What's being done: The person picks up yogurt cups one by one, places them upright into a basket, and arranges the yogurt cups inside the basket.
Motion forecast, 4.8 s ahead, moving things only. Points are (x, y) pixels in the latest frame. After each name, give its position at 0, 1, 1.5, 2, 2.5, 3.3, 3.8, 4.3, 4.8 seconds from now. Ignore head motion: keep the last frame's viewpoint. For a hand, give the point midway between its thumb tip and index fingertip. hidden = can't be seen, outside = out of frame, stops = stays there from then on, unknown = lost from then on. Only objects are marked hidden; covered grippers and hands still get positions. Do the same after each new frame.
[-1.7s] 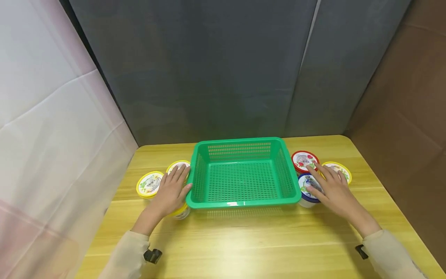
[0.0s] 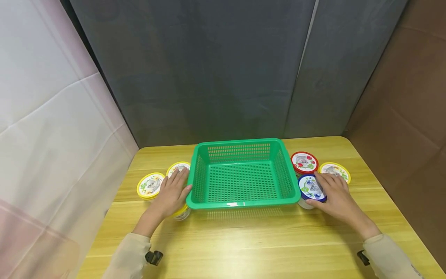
yogurt cup with blue lid: (311, 190) (316, 167) (284, 162) (241, 167) (218, 180) (212, 187) stops
right hand: (300, 186) (306, 163) (273, 159) (230, 164) (207, 176) (202, 184) (202, 182) (203, 181) (220, 169)

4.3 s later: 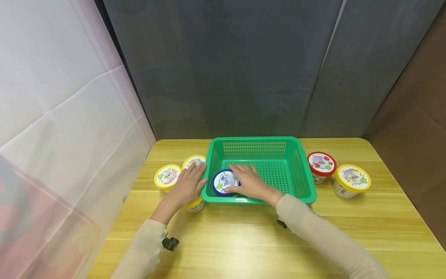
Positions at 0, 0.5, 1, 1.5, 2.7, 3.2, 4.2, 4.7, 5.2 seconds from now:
yogurt cup with red lid: (321, 167) (321, 167) (321, 167) (321, 167) (321, 166) (321, 166) (326, 154) (326, 150) (326, 141)
right hand: (217, 176) (233, 165) (267, 155) (297, 149) (309, 160) (309, 162) (315, 149) (317, 145) (315, 137)

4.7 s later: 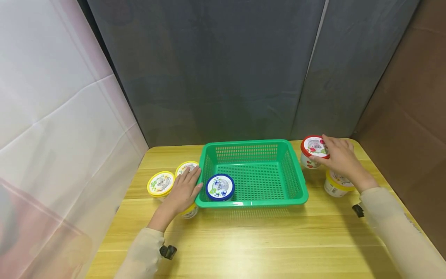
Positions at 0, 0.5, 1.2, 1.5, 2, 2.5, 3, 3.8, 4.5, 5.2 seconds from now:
yogurt cup with red lid: (314, 151) (312, 142) (273, 151) (260, 159) (251, 176) (249, 181) (250, 184) stops
right hand: (306, 147) (303, 139) (265, 148) (252, 157) (242, 173) (240, 179) (240, 182) (239, 181) (248, 168) (292, 155)

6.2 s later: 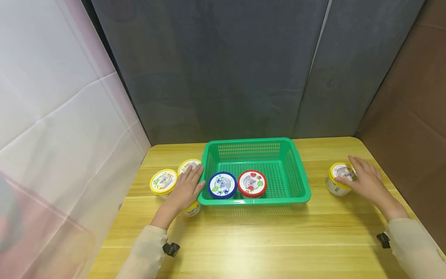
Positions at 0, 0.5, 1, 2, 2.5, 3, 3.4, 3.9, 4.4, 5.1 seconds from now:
yogurt cup with yellow lid: (342, 178) (342, 179) (343, 178) (341, 170) (336, 165) (329, 156) (319, 149) (299, 148) (288, 161) (285, 175)
right hand: (331, 165) (332, 171) (333, 172) (331, 163) (327, 159) (319, 151) (310, 145) (290, 145) (278, 157) (275, 172)

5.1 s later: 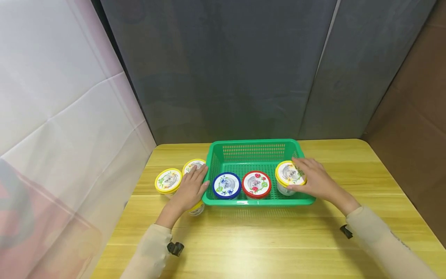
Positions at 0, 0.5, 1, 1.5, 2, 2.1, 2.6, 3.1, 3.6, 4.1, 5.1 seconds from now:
right hand: (279, 173) (277, 179) (276, 182) (275, 182) (275, 182) (275, 182) (276, 175) (282, 178) (286, 181) unknown

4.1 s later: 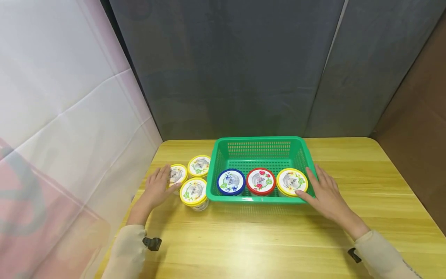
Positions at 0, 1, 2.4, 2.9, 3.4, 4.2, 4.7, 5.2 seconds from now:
yogurt cup with yellow lid: (176, 177) (176, 177) (172, 165) (176, 160) (185, 152) (210, 144) (224, 146) (231, 150)
left hand: (167, 173) (165, 176) (161, 161) (164, 156) (173, 147) (198, 140) (212, 142) (220, 145)

